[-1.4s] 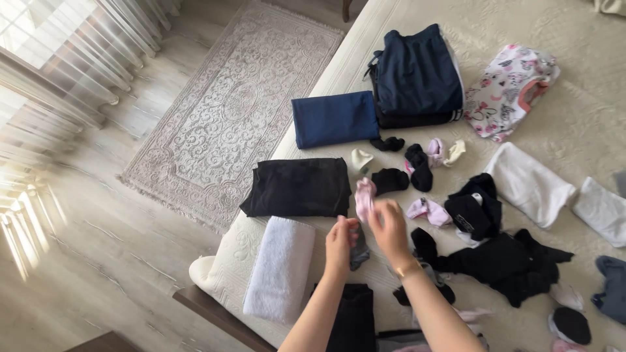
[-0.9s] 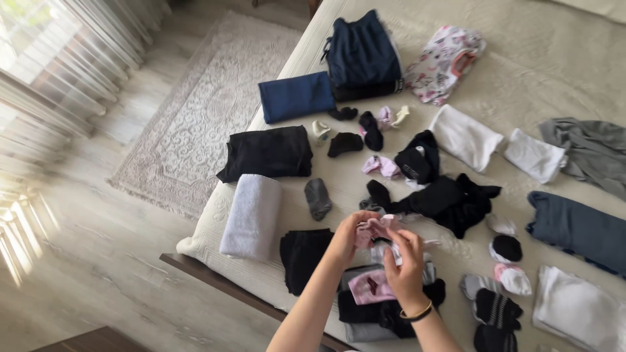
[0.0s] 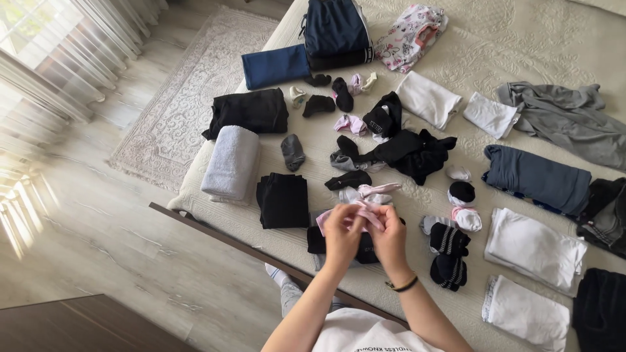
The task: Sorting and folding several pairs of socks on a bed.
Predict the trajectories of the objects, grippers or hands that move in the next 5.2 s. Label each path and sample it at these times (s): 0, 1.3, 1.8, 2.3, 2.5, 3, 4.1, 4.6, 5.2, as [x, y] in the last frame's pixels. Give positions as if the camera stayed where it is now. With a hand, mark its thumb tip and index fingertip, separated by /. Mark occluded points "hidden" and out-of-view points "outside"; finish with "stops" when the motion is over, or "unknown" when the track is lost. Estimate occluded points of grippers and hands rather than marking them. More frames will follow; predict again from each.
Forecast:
pink sock: [368, 213] [375, 240] [364, 205] [350, 219] [350, 222] [355, 217] [392, 229] [422, 225] [466, 218]
pink sock: [323, 221] [323, 221] [323, 221] [323, 221] [346, 218] [351, 218] [408, 229] [438, 222] [472, 214]
left hand: [363, 213]/[362, 210] [360, 236]/[367, 237] [317, 197]/[323, 203] [335, 221]/[320, 215] [338, 222]/[324, 221] [355, 222]/[351, 215] [376, 213]/[376, 221] [408, 221]/[410, 215] [435, 220]/[438, 217]
right hand: [370, 219]/[371, 211] [372, 213]/[359, 224] [410, 186]/[404, 187] [370, 212]/[383, 207] [366, 226]/[378, 216] [364, 218]/[378, 216] [405, 227]/[399, 218] [422, 230]/[414, 222] [468, 221]/[476, 218]

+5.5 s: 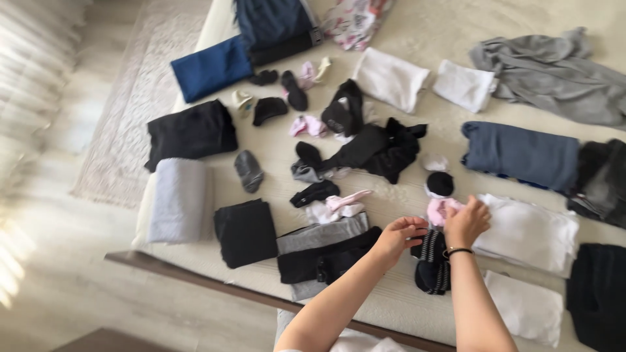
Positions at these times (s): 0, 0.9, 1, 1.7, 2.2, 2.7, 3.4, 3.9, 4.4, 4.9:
black ankle sock with swoosh: [367, 145] [368, 138] [368, 145] [329, 214] [322, 241] [328, 263] [334, 273] [335, 288] [326, 290] [319, 271]
left hand: [414, 225]/[421, 221] [333, 203]/[330, 200] [335, 193]/[313, 171] [330, 202]/[336, 211] [333, 256]/[321, 243] [323, 263]/[323, 256] [328, 274]/[328, 257] [321, 262]/[323, 257] [319, 264]/[336, 262] [302, 254]/[299, 245]
right hand: [448, 206]/[465, 197] [371, 149]/[372, 148] [376, 147]/[384, 143] [332, 214]/[334, 206] [335, 241]/[333, 234] [343, 250]/[343, 238] [355, 253]/[356, 255] [347, 257]/[339, 261] [345, 253]/[342, 247] [355, 227]/[356, 235]

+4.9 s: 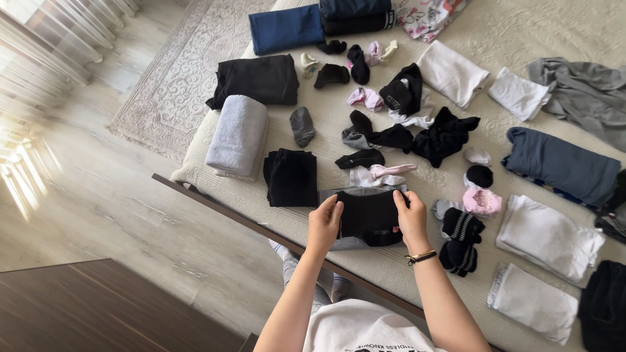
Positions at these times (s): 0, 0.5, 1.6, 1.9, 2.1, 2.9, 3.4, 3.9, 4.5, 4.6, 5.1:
black ankle sock with swoosh: [368, 210] [346, 196] [335, 204] [335, 204] [335, 204] [335, 204] [348, 203] [357, 202] [358, 193] [351, 187] [368, 189]
black ankle sock with swoosh: [360, 158] [360, 158] [365, 177] [376, 184] [365, 191] [376, 228] [357, 205] [359, 208] [358, 197] [351, 192] [365, 191]
left hand: [341, 204]/[338, 198] [337, 192]/[331, 191] [367, 190]/[357, 188] [380, 208]/[367, 210] [348, 201]/[354, 185] [377, 236]/[376, 235] [333, 193]/[338, 208] [348, 205]/[325, 196] [352, 209]/[350, 201] [351, 195]/[343, 189] [365, 201]/[361, 196]
right hand: [396, 189]/[394, 198] [359, 169]/[366, 157] [370, 180]/[375, 171] [387, 182]/[389, 183] [379, 193]/[382, 186] [385, 222]/[378, 214] [380, 186]/[387, 195] [369, 204]/[386, 199] [367, 200]/[380, 195] [356, 199]/[370, 192] [373, 194]/[365, 191]

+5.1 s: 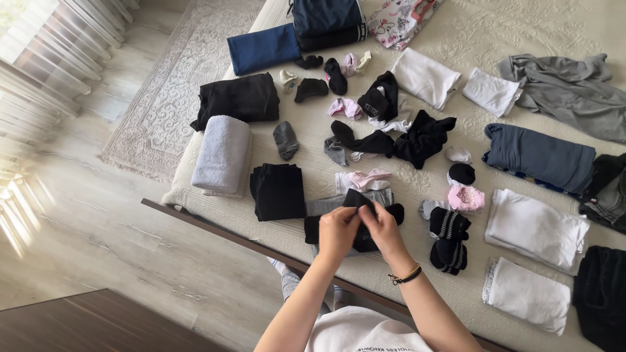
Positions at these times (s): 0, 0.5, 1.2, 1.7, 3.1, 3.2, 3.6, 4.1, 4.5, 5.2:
black ankle sock with swoosh: [358, 204] [374, 222] [401, 239] [408, 267] [407, 259] stops
black ankle sock with swoosh: [358, 204] [372, 222] [394, 240] [405, 268] [407, 259] stops
black sock with lettering: [378, 100] [378, 100] [378, 100] [378, 100] [378, 100] [378, 100] [403, 86] [395, 133] [382, 179] [352, 205]
left hand: [359, 214]/[355, 209] [360, 212]/[361, 210] [388, 229]/[388, 223] [386, 237]/[387, 232] [362, 161]/[363, 155] [364, 145]/[367, 140] [368, 135]/[361, 121] [357, 135]/[356, 127] [334, 165]/[335, 173] [344, 191]/[340, 184]
right hand: [366, 206]/[359, 203] [384, 220]/[381, 210] [402, 243]/[397, 243] [407, 264]/[410, 258] [396, 115]/[399, 111] [398, 110]/[400, 107] [410, 92]/[416, 81] [435, 136]/[437, 121] [434, 162]/[433, 163] [374, 177]/[379, 177]

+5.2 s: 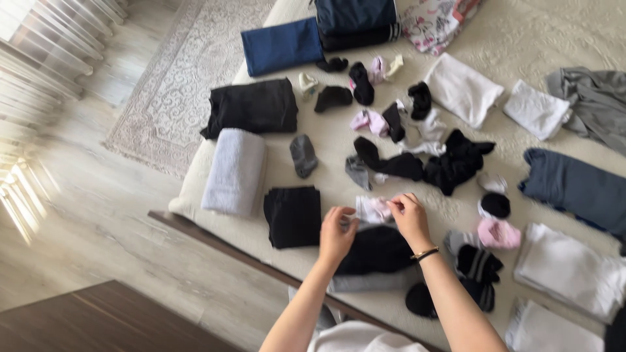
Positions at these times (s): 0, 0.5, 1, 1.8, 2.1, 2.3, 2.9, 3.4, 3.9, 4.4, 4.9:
black ankle sock with lettering: [394, 121] [397, 126] [370, 155] [390, 235] [383, 246] [388, 255] [376, 275] [377, 267] [390, 250] [375, 249] [370, 244]
left hand: [357, 221]/[353, 213] [354, 180]/[356, 176] [367, 163]/[370, 155] [353, 221]/[348, 206] [379, 240]/[374, 241] [390, 254]/[384, 253] [358, 261]/[363, 255] [353, 239]/[380, 240] [377, 270]/[358, 244] [347, 231]/[348, 218] [339, 226]/[342, 218]
right hand: [389, 202]/[394, 202] [398, 141]/[414, 136] [428, 153]/[388, 153] [414, 216]/[410, 210] [378, 242]/[387, 239] [386, 246]/[393, 242] [388, 259]/[381, 260] [412, 233]/[380, 238] [429, 220]/[429, 218] [412, 238]/[405, 243] [401, 226]/[398, 222]

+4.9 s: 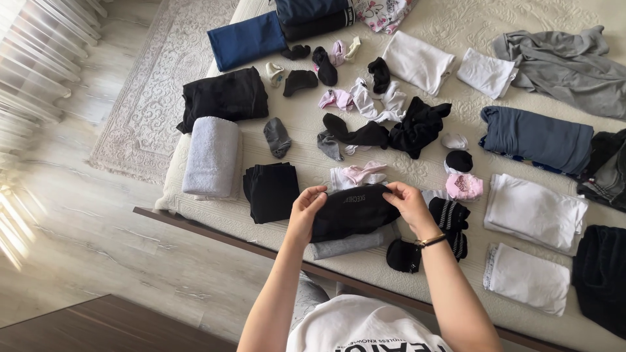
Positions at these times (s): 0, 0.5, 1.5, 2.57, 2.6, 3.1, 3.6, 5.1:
black sock with white emblem: hidden hidden [398, 159] [381, 191] [381, 191] [369, 207] [370, 214] [339, 144]
left hand: [323, 195]/[326, 188] [344, 201]/[337, 205] [373, 148]/[394, 152] [340, 204]/[348, 200] [339, 204]/[348, 200] [335, 223]/[341, 219] [357, 223]/[340, 187] [388, 163]/[369, 134]
right hand: [384, 194]/[381, 190] [395, 189]/[388, 191] [412, 156]/[421, 145] [422, 198]/[417, 196] [421, 198]/[417, 197] [405, 215]/[398, 212] [388, 210]/[387, 204] [428, 143]/[429, 135]

